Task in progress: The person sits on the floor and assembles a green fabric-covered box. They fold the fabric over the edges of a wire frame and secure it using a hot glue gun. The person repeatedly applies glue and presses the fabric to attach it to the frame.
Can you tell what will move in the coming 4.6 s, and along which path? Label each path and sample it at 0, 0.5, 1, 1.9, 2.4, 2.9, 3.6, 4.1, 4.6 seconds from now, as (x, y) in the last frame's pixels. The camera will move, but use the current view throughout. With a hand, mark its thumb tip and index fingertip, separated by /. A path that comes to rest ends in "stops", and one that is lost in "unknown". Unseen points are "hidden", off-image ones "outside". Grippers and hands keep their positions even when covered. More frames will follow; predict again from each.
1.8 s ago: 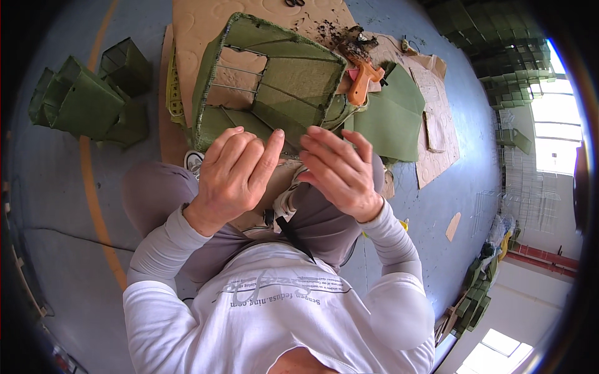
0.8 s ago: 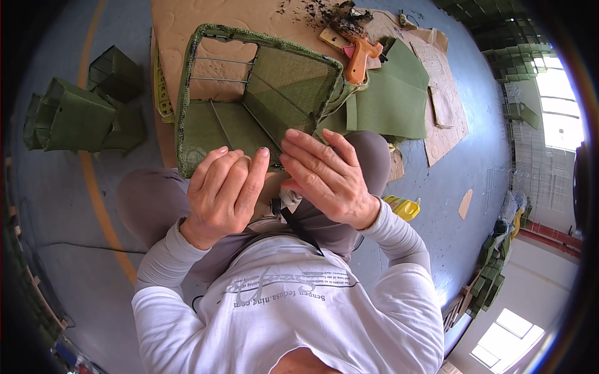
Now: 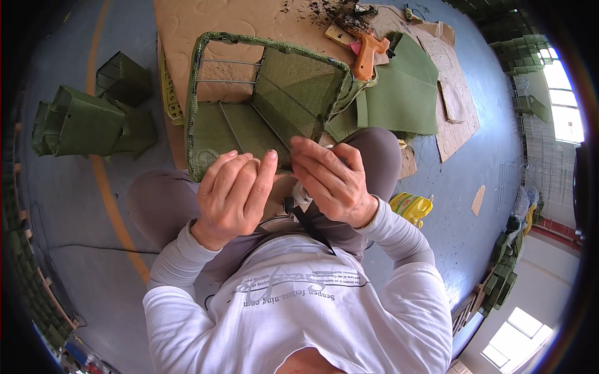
green fabric-covered wire-frame box: (262, 105) (256, 100) (248, 90) (253, 109) (243, 107) (225, 91) (219, 58) (211, 56) (230, 45)
left hand: (273, 170)/(272, 151) (273, 168)/(267, 144) (266, 159)/(259, 133) (270, 169)/(284, 147) (264, 167)/(278, 144) (237, 136)/(231, 117) (231, 112)/(232, 90) (219, 97)/(213, 75) (257, 92)/(267, 68)
right hand: (304, 180)/(300, 166) (294, 182)/(300, 151) (288, 176)/(294, 142) (291, 170)/(299, 144) (290, 168)/(288, 150) (439, 205)/(434, 210) (414, 224)/(404, 219) (409, 216)/(402, 217) (437, 179)/(432, 179)

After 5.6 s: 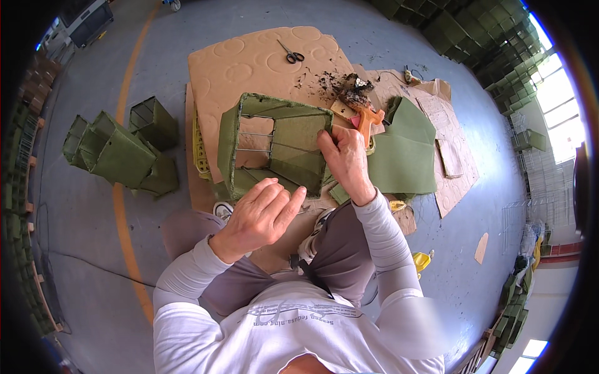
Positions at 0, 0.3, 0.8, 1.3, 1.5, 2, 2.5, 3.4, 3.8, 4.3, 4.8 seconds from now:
green fabric-covered wire-frame box: (276, 145) (278, 146) (277, 142) (267, 153) (265, 156) (253, 156) (255, 153) (248, 148) (263, 135) (266, 137) (262, 139)
left hand: (284, 204)/(302, 188) (282, 204)/(300, 188) (283, 201)/(295, 185) (239, 112)/(246, 84) (236, 110)/(251, 90) (210, 116)/(229, 89) (217, 121)/(250, 102) (234, 102)/(232, 93) (261, 118)/(264, 103) (273, 139)/(276, 122) (270, 145)/(277, 125)
right hand: (320, 134)/(330, 149) (316, 149)/(330, 170) (309, 165)/(326, 185) (307, 162)/(321, 181) (304, 162)/(317, 180) (293, 160)/(306, 176) (292, 157)/(305, 173) (285, 146)/(299, 161) (305, 132)/(321, 146) (312, 160)/(312, 177) (314, 175)/(320, 180)

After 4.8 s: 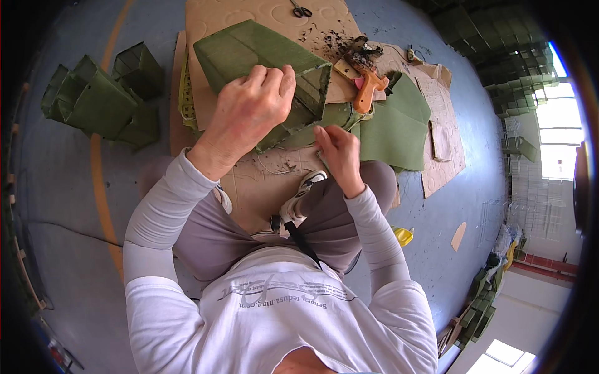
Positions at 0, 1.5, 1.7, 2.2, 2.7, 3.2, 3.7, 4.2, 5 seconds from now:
green fabric-covered wire-frame box: (264, 79) (261, 76) (262, 75) (259, 75) (248, 67) (212, 69) (197, 67) (204, 57) (211, 48)
left hand: (272, 87)/(284, 66) (263, 58)/(264, 46) (262, 57)/(266, 44) (259, 55)/(260, 43) (224, 33)/(222, 23) (165, 49)/(158, 43) (148, 56)/(139, 57) (136, 53)/(139, 44) (151, 62)/(160, 51)
right hand: (312, 129)/(316, 136) (276, 146)/(265, 131) (266, 150)/(256, 137) (299, 129)/(294, 113) (278, 121)/(268, 99) (222, 150)/(215, 135) (203, 138)/(212, 130) (217, 134)/(219, 122) (214, 118)/(217, 116)

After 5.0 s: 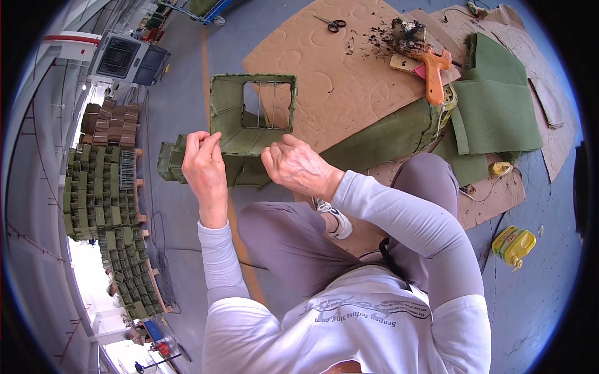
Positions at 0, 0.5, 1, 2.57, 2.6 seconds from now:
green fabric-covered wire-frame box: (253, 114) (266, 99) (288, 85) (296, 100) (306, 97)
left hand: (214, 142)/(216, 133) (188, 172)/(181, 169) (257, 86)/(246, 77) (287, 80)/(278, 76) (285, 78)/(277, 73)
right hand: (283, 164)/(282, 162) (288, 155)/(287, 150) (299, 142)/(298, 140) (331, 60)/(341, 67) (333, 59)/(343, 66)

